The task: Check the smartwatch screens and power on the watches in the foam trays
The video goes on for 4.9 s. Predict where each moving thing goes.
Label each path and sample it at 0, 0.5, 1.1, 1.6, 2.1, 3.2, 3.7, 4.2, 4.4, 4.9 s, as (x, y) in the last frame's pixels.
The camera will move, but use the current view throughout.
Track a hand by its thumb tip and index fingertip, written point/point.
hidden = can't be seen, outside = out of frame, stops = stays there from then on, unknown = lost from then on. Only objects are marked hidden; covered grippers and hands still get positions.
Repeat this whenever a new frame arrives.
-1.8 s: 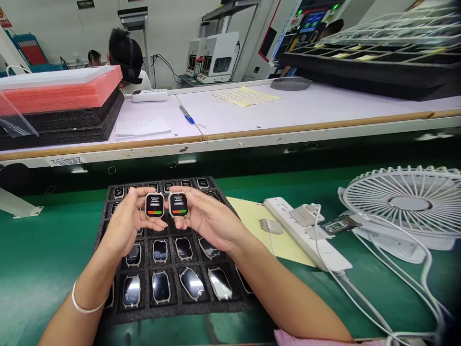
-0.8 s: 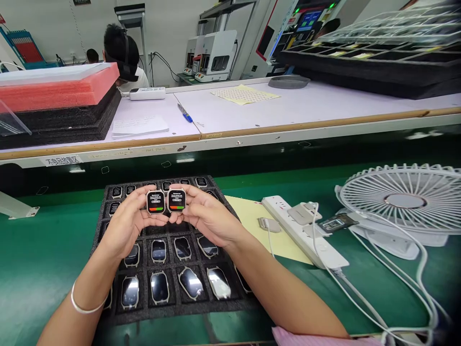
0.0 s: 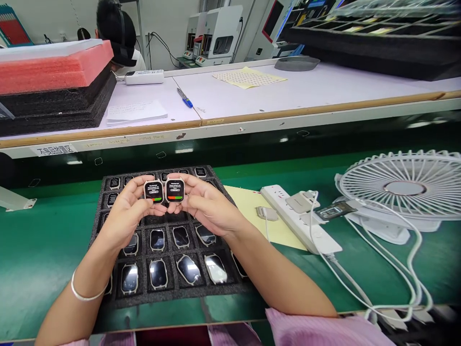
silver square smartwatch: (153, 191) (154, 191) (154, 191) (157, 192) (159, 193) (129, 127) hidden (124, 59) (145, 154) (150, 197)
silver square smartwatch: (175, 190) (175, 190) (175, 190) (177, 190) (178, 190) (162, 123) hidden (189, 40) (177, 149) (167, 195)
left hand: (157, 199)/(153, 180) (160, 201)/(155, 179) (163, 199)/(154, 179) (159, 198)/(155, 179) (159, 199)/(157, 181) (138, 143)/(125, 95) unknown
right hand: (177, 203)/(168, 179) (177, 203)/(168, 179) (176, 204)/(168, 178) (173, 198)/(169, 179) (174, 200)/(170, 181) (168, 103)/(153, 99) unknown

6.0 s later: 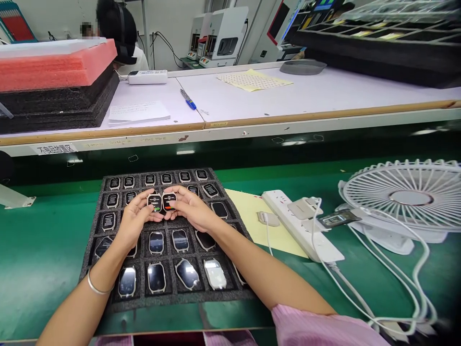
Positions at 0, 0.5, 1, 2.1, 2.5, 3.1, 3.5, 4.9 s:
silver square smartwatch: (154, 203) (151, 203) (147, 203) (157, 217) (155, 218) (157, 221) (156, 219) (125, 199)
silver square smartwatch: (169, 201) (179, 200) (192, 199) (174, 215) (173, 216) (175, 219) (175, 216) (199, 198)

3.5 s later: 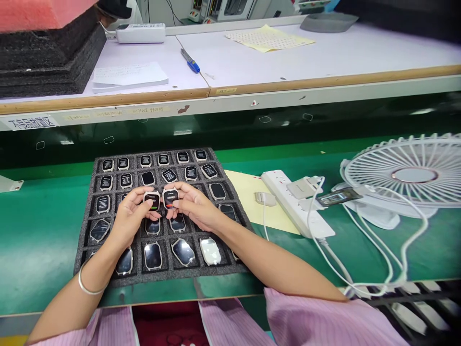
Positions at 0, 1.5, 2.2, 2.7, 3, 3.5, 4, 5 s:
silver square smartwatch: (151, 201) (114, 181) (151, 196) (148, 200) stops
silver square smartwatch: (171, 198) (198, 177) (170, 193) (171, 196) (171, 196) (171, 196) (171, 196) hidden
silver square smartwatch: (194, 195) (194, 195) (194, 195) (194, 195) (194, 195) (202, 195) (131, 177) (137, 195)
silver square smartwatch: (218, 190) (218, 190) (218, 190) (218, 190) (218, 190) (218, 189) (180, 190) (150, 195)
left hand: (156, 200)/(152, 191) (109, 183)/(110, 171) (151, 204)/(153, 186) (143, 198)/(143, 182) (195, 197)/(191, 193) (202, 202)/(203, 193) (148, 175)/(141, 173) (146, 195)/(143, 184)
right hand: (170, 204)/(166, 190) (209, 174)/(197, 166) (171, 203)/(163, 185) (209, 177)/(201, 168) (214, 191)/(217, 191) (215, 190)/(210, 189) (182, 189)/(174, 172) (156, 198)/(148, 189)

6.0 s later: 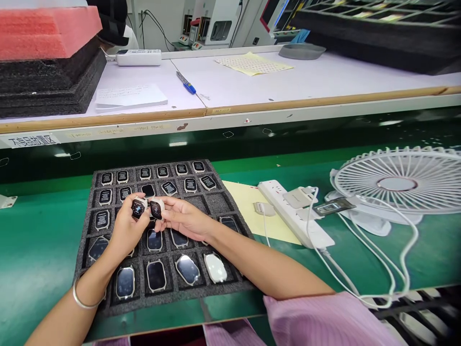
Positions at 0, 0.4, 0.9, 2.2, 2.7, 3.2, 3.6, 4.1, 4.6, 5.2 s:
silver square smartwatch: (138, 208) (138, 208) (139, 209) (142, 202) (146, 205) (147, 208) stops
silver square smartwatch: (156, 210) (155, 210) (155, 210) (164, 199) (164, 202) (165, 204) stops
left hand: (149, 208)/(144, 196) (149, 209)/(145, 196) (149, 209)/(145, 196) (144, 199)/(142, 191) (148, 204)/(146, 192) (151, 209)/(146, 198) (151, 209)/(147, 199) (152, 214)/(147, 198) (150, 207)/(150, 200) (152, 208)/(149, 200)
right hand: (161, 214)/(150, 203) (161, 214)/(150, 202) (161, 215)/(150, 203) (165, 198)/(159, 189) (163, 208)/(159, 191) (162, 208)/(158, 195) (163, 211)/(159, 196) (163, 216)/(159, 196) (160, 207)/(160, 198) (162, 213)/(160, 199)

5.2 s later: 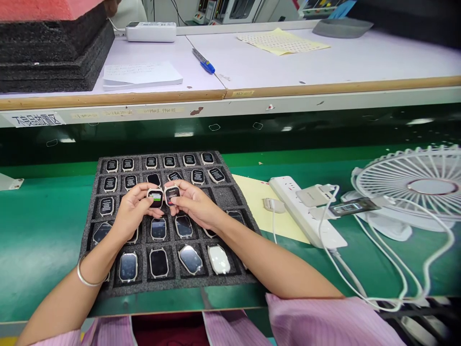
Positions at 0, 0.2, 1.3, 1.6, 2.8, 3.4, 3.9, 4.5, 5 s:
silver square smartwatch: (155, 198) (154, 198) (134, 246) hidden (157, 187) stops
silver square smartwatch: (172, 195) (172, 195) (178, 233) hidden (178, 185) stops
right hand: (168, 202)/(166, 188) (169, 200)/(165, 188) (181, 270)/(162, 213) unknown

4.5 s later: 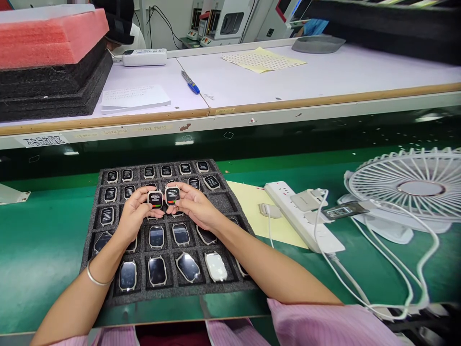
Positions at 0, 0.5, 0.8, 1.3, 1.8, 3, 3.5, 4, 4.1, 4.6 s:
silver square smartwatch: (155, 199) (154, 198) (154, 198) (154, 199) (158, 201) (155, 198) (115, 88) hidden hidden hidden
silver square smartwatch: (172, 195) (171, 195) (171, 196) (171, 196) (175, 197) (172, 196) (163, 79) hidden hidden hidden
left hand: (155, 204)/(154, 190) (160, 206)/(154, 189) (161, 207)/(154, 189) (162, 206)/(154, 190) (160, 205)/(158, 191) (155, 205)/(154, 186) (118, 109)/(106, 44) unknown
right hand: (173, 205)/(167, 187) (173, 206)/(167, 186) (172, 206)/(166, 187) (170, 205)/(166, 187) (170, 201)/(168, 189) (174, 191)/(167, 186) (169, 44)/(151, 46) unknown

